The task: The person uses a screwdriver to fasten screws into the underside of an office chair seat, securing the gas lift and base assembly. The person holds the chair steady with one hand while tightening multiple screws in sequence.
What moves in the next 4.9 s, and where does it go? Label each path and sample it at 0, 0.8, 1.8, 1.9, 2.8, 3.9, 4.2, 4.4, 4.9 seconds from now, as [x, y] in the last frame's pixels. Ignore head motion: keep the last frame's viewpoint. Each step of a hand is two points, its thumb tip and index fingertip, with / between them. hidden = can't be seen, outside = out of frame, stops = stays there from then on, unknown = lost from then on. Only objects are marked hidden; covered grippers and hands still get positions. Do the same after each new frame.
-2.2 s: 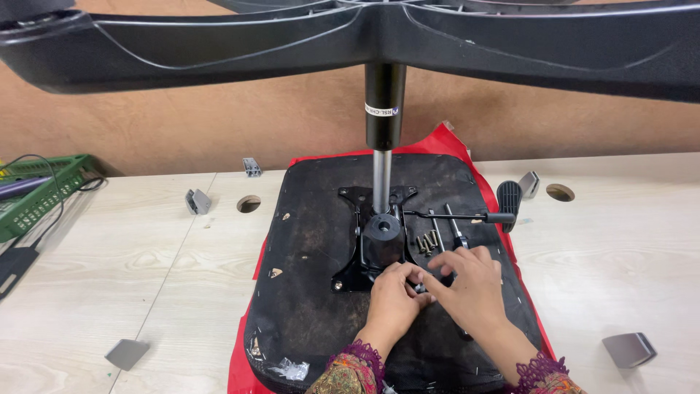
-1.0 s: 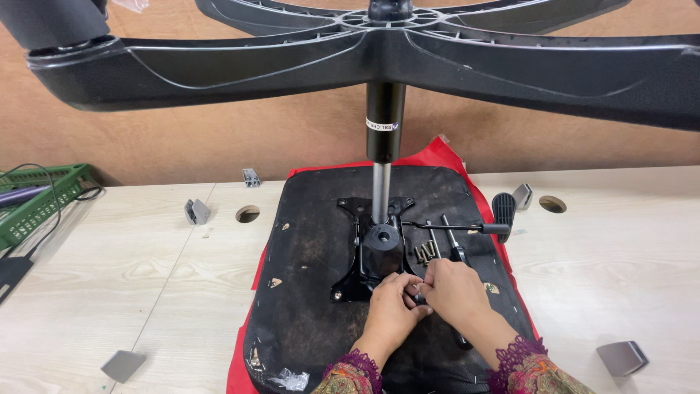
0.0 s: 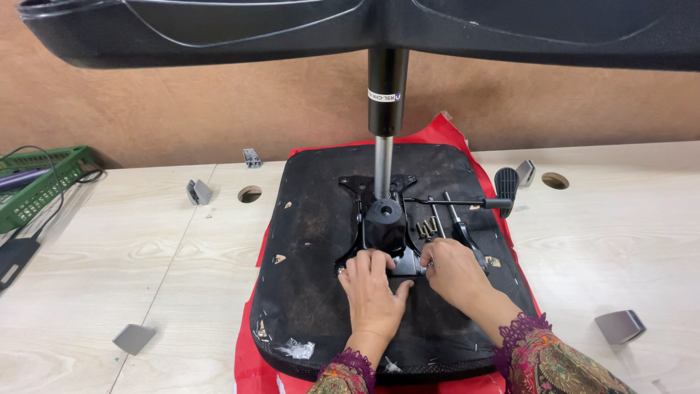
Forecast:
short black-handled screwdriver: [459, 228] [459, 228] [459, 228] [459, 228] [495, 230] [514, 232] stops
small metal screw: [423, 255] [433, 231] hidden hidden hidden hidden hidden hidden hidden
left hand: [410, 285]/[390, 264] [387, 289]/[351, 250] [373, 282]/[349, 254] stops
right hand: [434, 266]/[428, 263] [419, 239]/[424, 232] [499, 269]/[512, 256] [497, 278]/[510, 262] [532, 220]/[548, 220] [548, 199]/[568, 192] [539, 197]/[569, 178] [537, 198]/[562, 177] [548, 196]/[569, 171]

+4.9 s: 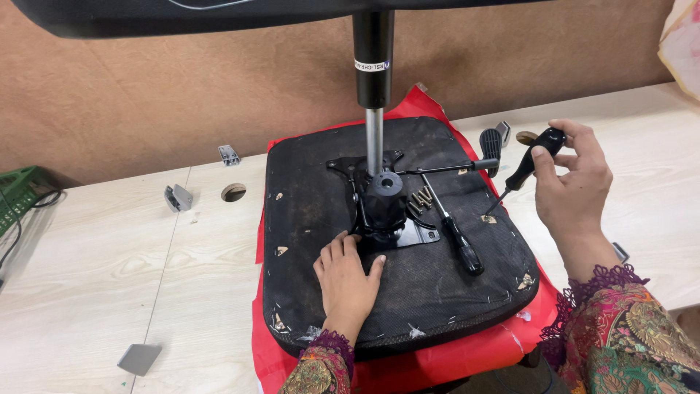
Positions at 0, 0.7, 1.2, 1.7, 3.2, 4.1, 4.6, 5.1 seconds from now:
short black-handled screwdriver: [520, 176] [518, 177] [514, 175] [507, 174] [506, 177] stops
right hand: [538, 147]/[554, 121] [534, 149]/[546, 123] [526, 146]/[541, 122] [505, 142]/[520, 121] [505, 142]/[509, 128] [505, 146]/[503, 135] [506, 148]/[510, 136] [518, 146]/[505, 135]

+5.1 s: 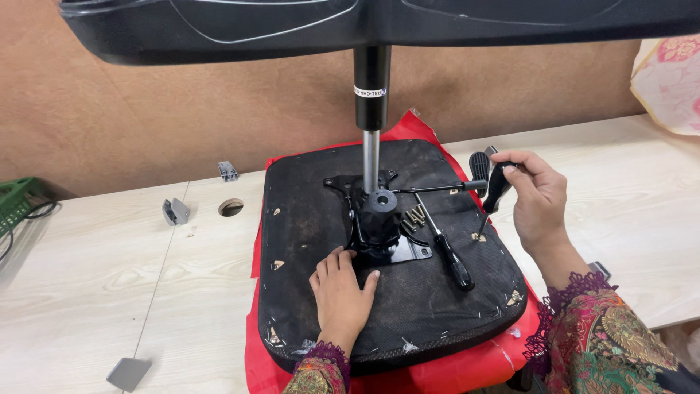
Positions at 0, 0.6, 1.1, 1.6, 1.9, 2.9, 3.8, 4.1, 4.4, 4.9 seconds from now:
right hand: [506, 167]/[494, 157] [527, 168]/[511, 155] [518, 168]/[515, 155] [506, 165]/[507, 153] [523, 167]/[508, 155] [495, 169]/[498, 155] [517, 166]/[506, 155] [495, 167]/[498, 156] [511, 166]/[502, 156] [506, 167]/[502, 154]

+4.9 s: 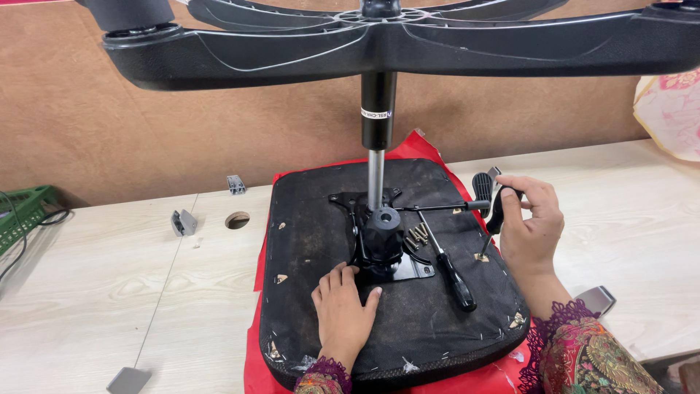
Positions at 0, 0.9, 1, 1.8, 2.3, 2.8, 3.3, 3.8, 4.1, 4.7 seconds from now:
right hand: [507, 190]/[503, 177] [506, 193]/[503, 180] [495, 191]/[502, 181] [498, 187]/[497, 177] [491, 188]/[494, 175] [497, 189]/[502, 180] [504, 190]/[502, 179] [514, 191]/[503, 178] [501, 188]/[504, 177] [497, 190]/[506, 182]

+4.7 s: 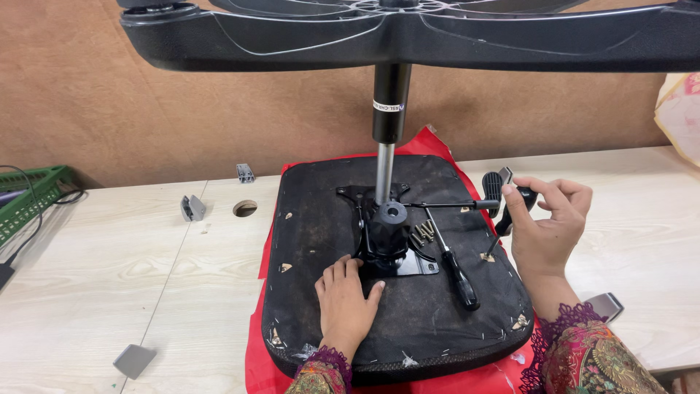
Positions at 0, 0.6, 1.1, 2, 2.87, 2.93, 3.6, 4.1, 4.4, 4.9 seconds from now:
right hand: [508, 188]/[517, 180] [515, 186]/[522, 183] [520, 189]/[517, 181] [521, 188]/[518, 179] [532, 189]/[525, 175] [528, 189]/[525, 176] [515, 190]/[516, 176] [524, 186]/[515, 176] [515, 187]/[521, 178] [533, 189]/[535, 180]

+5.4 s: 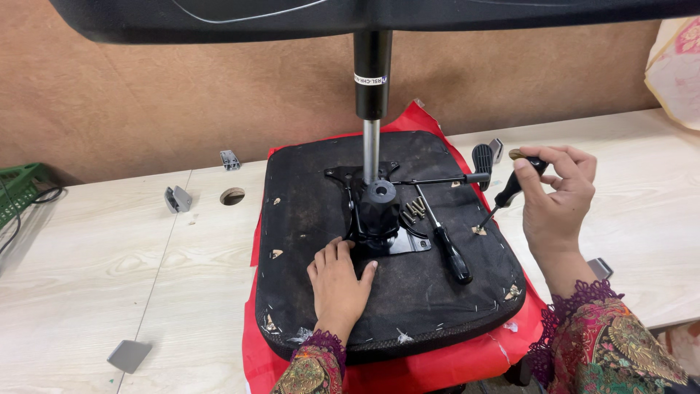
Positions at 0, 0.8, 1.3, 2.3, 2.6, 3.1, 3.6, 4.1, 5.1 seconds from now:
right hand: [524, 165]/[523, 154] [504, 158]/[512, 146] [521, 157]/[517, 146] [513, 156]/[516, 145] [532, 159]/[526, 147] [535, 162]/[522, 150] [529, 157]/[517, 149] [519, 156]/[513, 147] [514, 158]/[519, 147]

